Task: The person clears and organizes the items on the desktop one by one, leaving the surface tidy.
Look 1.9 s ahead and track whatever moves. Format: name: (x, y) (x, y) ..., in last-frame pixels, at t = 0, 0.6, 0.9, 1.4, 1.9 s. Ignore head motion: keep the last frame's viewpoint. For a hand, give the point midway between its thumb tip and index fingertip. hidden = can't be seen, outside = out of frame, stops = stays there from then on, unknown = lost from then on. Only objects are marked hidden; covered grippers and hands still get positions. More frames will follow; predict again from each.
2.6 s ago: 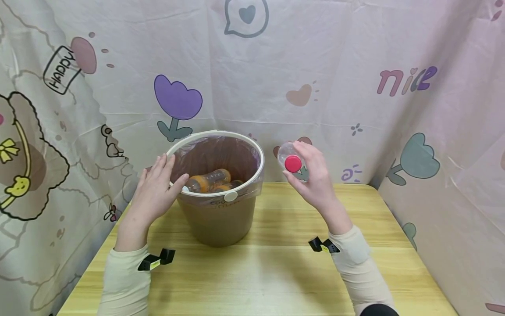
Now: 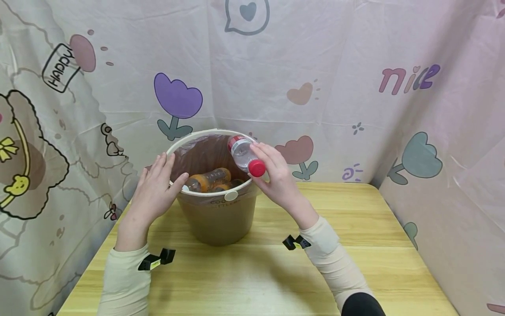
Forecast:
clear plastic bottle with red cap: (245, 154) (225, 174) stops
right hand: (245, 161) (247, 160) (250, 162) (260, 169) unknown

